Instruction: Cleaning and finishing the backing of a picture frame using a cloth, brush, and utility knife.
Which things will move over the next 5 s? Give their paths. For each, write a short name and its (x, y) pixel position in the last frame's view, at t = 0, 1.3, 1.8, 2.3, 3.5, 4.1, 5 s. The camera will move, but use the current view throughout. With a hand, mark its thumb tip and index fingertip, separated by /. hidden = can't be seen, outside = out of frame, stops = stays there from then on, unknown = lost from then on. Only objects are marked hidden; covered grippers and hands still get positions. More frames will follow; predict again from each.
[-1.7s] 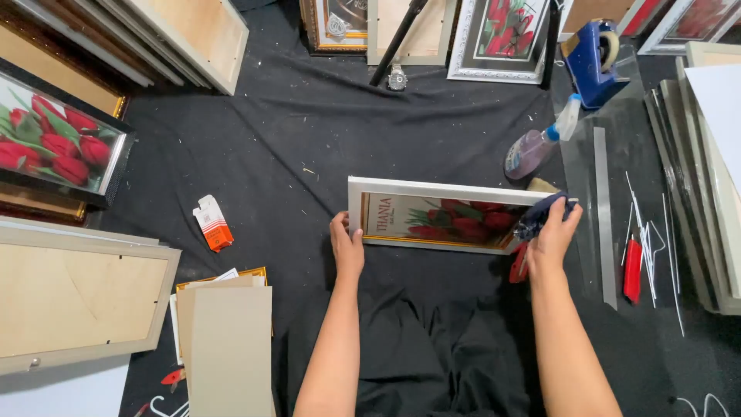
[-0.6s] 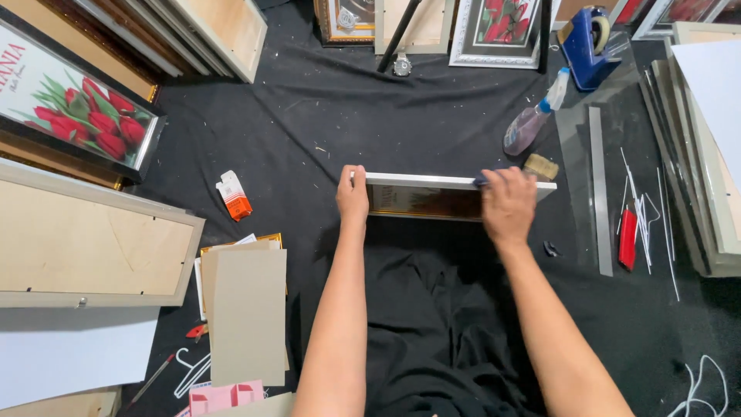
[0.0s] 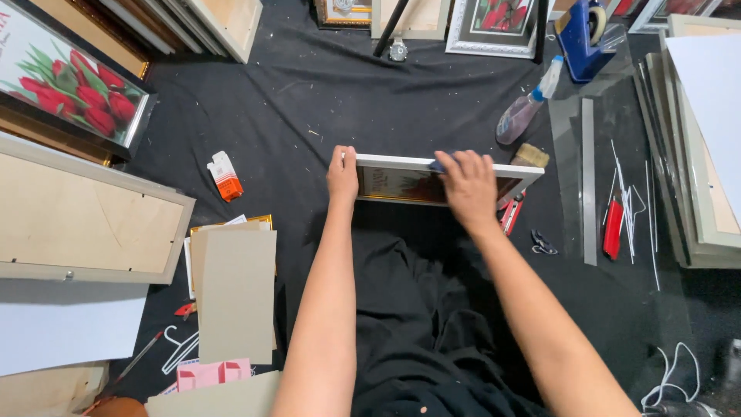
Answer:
dark blue cloth: (440, 166) hidden (355, 157) (507, 172) (448, 166) (470, 169) (463, 162)
left hand: (350, 148)/(356, 154) (315, 144)/(350, 143) (326, 147)/(354, 152) (351, 144)/(355, 160) (347, 145)/(352, 154) (349, 140)/(344, 146) (352, 139)/(351, 145)
right hand: (440, 177)/(438, 153) (348, 165)/(345, 146) (350, 163)/(339, 147) (506, 177)/(511, 159) (448, 171)/(449, 153) (476, 176)/(472, 151) (465, 168)/(466, 147)

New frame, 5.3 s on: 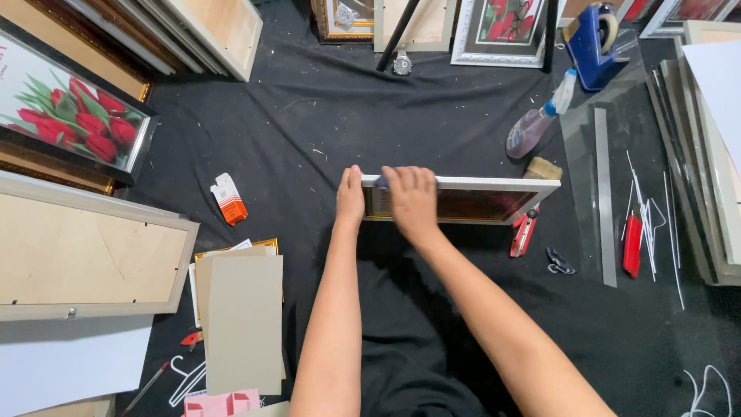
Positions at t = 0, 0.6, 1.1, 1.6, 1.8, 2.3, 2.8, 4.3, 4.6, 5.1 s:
white picture frame with tulip print: (449, 202) (446, 204) (450, 206) (449, 206) (445, 206) (478, 173) (442, 174) stops
dark blue cloth: (383, 182) (513, 188) (520, 184) (552, 201) (535, 212) (583, 154) (436, 138) (469, 143) (407, 150) (402, 145)
left hand: (357, 166)/(354, 169) (355, 171)/(350, 171) (466, 180)/(458, 183) (464, 196)/(461, 188) (465, 196)/(461, 189) (456, 163)/(451, 158) (387, 176)/(391, 172) (380, 130)/(397, 151) stops
right hand: (392, 186)/(385, 169) (510, 193)/(516, 178) (517, 187)/(526, 182) (572, 190)/(566, 184) (533, 203)/(527, 197) (572, 155)/(577, 139) (449, 144)/(446, 127) (472, 155)/(481, 132) (423, 154)/(413, 131) (409, 155)/(405, 129)

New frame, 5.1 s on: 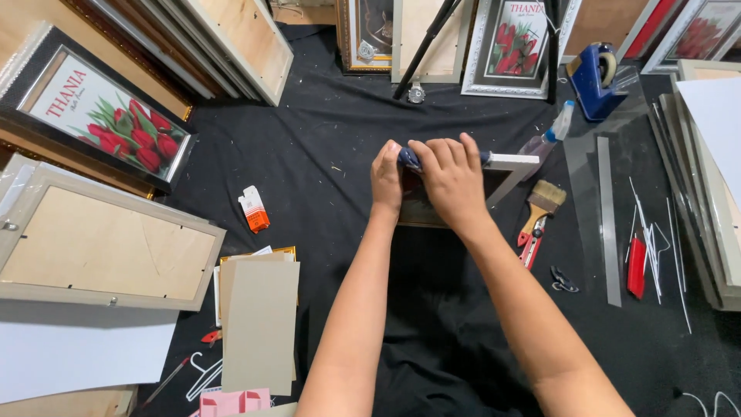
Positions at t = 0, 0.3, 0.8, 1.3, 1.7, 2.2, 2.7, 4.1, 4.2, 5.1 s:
white picture frame with tulip print: (449, 189) (449, 188) (450, 189) (452, 187) (450, 188) (465, 207) (444, 216) stops
dark blue cloth: (411, 158) (461, 153) (479, 156) (534, 157) (504, 194) (437, 196) (401, 204) (369, 202) (383, 203) (518, 209)
left hand: (392, 144)/(404, 164) (391, 146)/(404, 164) (392, 143)/(405, 162) (390, 141)/(402, 160) (392, 145)/(404, 165) (354, 189)/(354, 190) (353, 188)/(364, 199) (353, 186)/(364, 197) (352, 189)/(363, 191) (353, 187)/(365, 196)
right hand: (417, 167)/(414, 144) (459, 165)/(467, 144) (476, 162)/(493, 148) (535, 151)/(535, 148) (499, 189)/(497, 188) (449, 196)/(444, 184) (417, 204)/(411, 197) (377, 204)/(368, 185) (367, 204)/(355, 185) (512, 223)/(510, 197)

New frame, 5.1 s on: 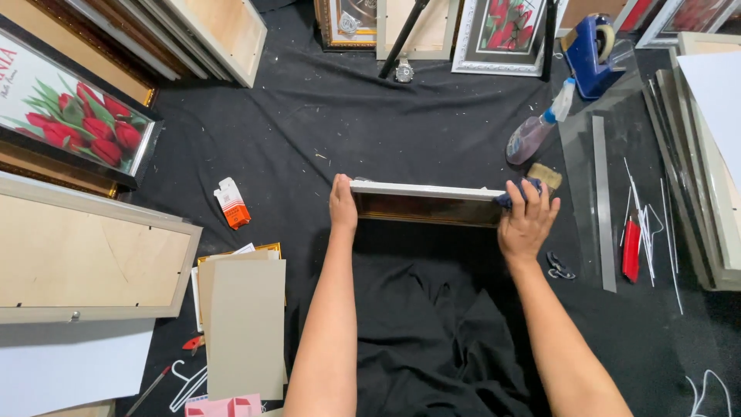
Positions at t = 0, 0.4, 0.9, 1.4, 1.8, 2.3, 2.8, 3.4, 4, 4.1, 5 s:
white picture frame with tulip print: (438, 204) (439, 204) (441, 204) (438, 203) (439, 200) (439, 203) (439, 202) (440, 203) (441, 202) (455, 192) (437, 182)
dark blue cloth: (516, 193) (461, 199) (384, 186) (483, 190) (458, 185) (402, 181) (473, 188) (530, 198) (536, 211) (554, 194) (404, 149)
left hand: (340, 175)/(354, 184) (340, 175)/(352, 186) (342, 174)/(353, 177) (340, 174)/(354, 183) (341, 173)/(352, 177) (343, 173)/(356, 180) (342, 172)/(356, 181) (466, 197)/(462, 183) (461, 189)/(460, 184) (463, 179)/(462, 174) (383, 163)/(382, 159)
right hand: (510, 208)/(509, 181) (466, 206)/(456, 181) (374, 195)/(386, 171) (481, 202)/(478, 178) (456, 198)/(452, 175) (390, 190)/(391, 170) (468, 202)/(463, 178) (544, 195)/(551, 178) (551, 191)/(557, 183) (555, 183)/(566, 167) (408, 159)/(405, 136)

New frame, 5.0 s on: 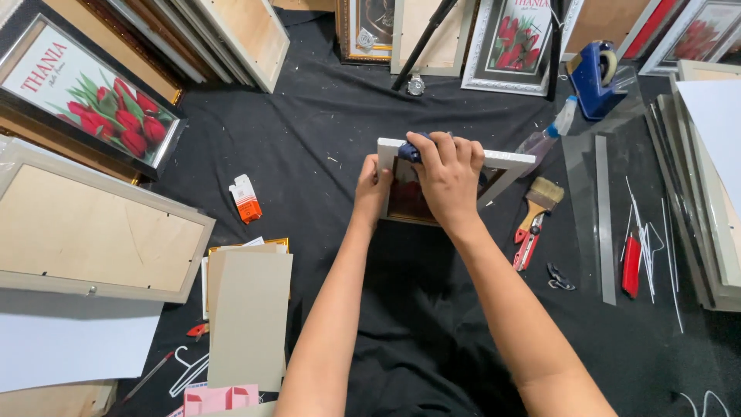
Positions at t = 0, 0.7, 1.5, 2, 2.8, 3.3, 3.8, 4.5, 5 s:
white picture frame with tulip print: (440, 185) (441, 180) (440, 184) (439, 180) (436, 182) (435, 183) (442, 183) (451, 206) (452, 206)
dark blue cloth: (411, 152) (396, 132) (495, 151) (440, 132) (519, 149) (480, 210) (473, 176) (442, 189) (465, 184)
left hand: (390, 165)/(390, 163) (392, 146)/(389, 132) (390, 158)/(389, 151) (386, 157)/(396, 162) (388, 153)/(384, 146) (388, 147)/(382, 142) (368, 184)/(374, 187) (443, 194)/(435, 170) (443, 194)/(432, 162)
right hand: (414, 161)/(413, 139) (381, 151)/(386, 120) (478, 154)/(491, 133) (416, 148)/(417, 125) (518, 151)/(527, 130) (474, 196)/(475, 188) (481, 182)/(475, 161) (438, 198)/(436, 177) (485, 182)/(479, 169)

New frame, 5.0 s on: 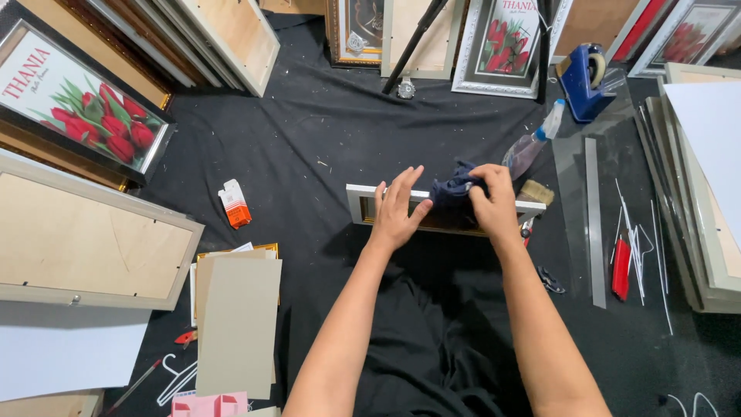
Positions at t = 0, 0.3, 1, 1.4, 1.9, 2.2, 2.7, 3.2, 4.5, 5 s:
dark blue cloth: (455, 190) (435, 191) (451, 193) (417, 189) (501, 194) (496, 197) (498, 199) (475, 193) (375, 189) (409, 179)
left hand: (432, 202)/(421, 169) (444, 214)/(419, 164) (441, 199)/(454, 168) (420, 201)/(423, 183) (510, 206)/(505, 193) (505, 208)/(501, 196) (507, 205)/(505, 200) (483, 203)/(484, 197) (387, 200)/(384, 185) (461, 190)/(459, 176)
right hand: (475, 189)/(469, 175) (451, 171)/(433, 163) (509, 196)/(508, 199) (510, 197)/(519, 208) (524, 196)/(523, 181) (527, 212)/(525, 204) (518, 223)/(518, 209) (521, 217)/(522, 207) (520, 220)/(523, 211) (526, 218)/(531, 205)

